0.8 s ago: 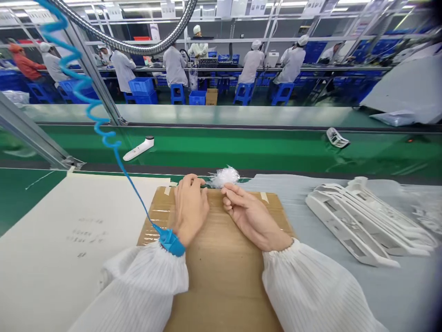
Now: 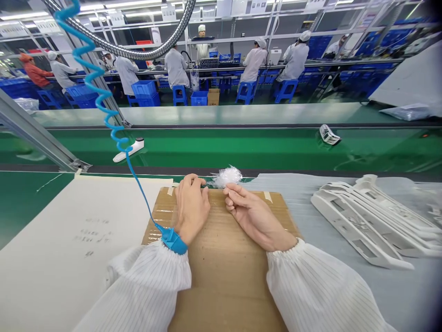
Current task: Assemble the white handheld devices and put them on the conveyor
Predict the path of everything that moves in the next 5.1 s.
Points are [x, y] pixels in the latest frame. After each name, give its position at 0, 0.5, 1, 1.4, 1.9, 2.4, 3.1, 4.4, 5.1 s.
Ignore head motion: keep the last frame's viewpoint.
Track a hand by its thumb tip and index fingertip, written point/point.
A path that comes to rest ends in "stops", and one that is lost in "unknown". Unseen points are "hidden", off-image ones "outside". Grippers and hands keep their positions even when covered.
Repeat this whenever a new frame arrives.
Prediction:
white handheld device with screen and green circuit board: [329, 136] [329, 136] [329, 136] [329, 136] [329, 136] [329, 136] [329, 136] [237, 185] [183, 173]
left hand: [203, 189]/[205, 184] [203, 188]/[205, 184] [195, 185]/[203, 177] [202, 166]/[206, 182] [193, 159]/[190, 193] [195, 160]/[194, 199] [203, 169]/[188, 199] [232, 191]/[237, 187] [189, 175]/[196, 180]
right hand: [228, 191]/[229, 186] [228, 191]/[228, 186] [227, 191]/[229, 186] [227, 191]/[229, 186] [227, 191]/[228, 186] [227, 190]/[229, 186] [250, 176]/[249, 171] [255, 162]/[246, 158] [231, 174]/[232, 180]

